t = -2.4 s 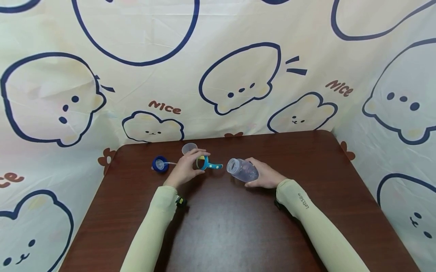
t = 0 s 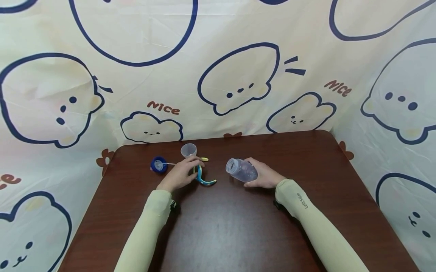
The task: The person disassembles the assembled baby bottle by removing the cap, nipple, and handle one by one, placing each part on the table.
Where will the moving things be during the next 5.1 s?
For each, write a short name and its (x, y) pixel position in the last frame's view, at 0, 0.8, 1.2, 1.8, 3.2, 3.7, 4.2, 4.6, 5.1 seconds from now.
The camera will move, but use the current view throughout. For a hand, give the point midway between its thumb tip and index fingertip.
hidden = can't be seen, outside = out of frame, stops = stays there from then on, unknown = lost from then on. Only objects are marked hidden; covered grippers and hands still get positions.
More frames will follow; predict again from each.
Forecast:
clear baby bottle body: (242, 170) (241, 170) (242, 170) (242, 169) (232, 151) (228, 147) stops
left hand: (197, 171) (195, 168) (195, 167) (207, 167) (219, 156) (216, 151) stops
right hand: (239, 174) (239, 174) (239, 174) (238, 172) (226, 152) (222, 148) stops

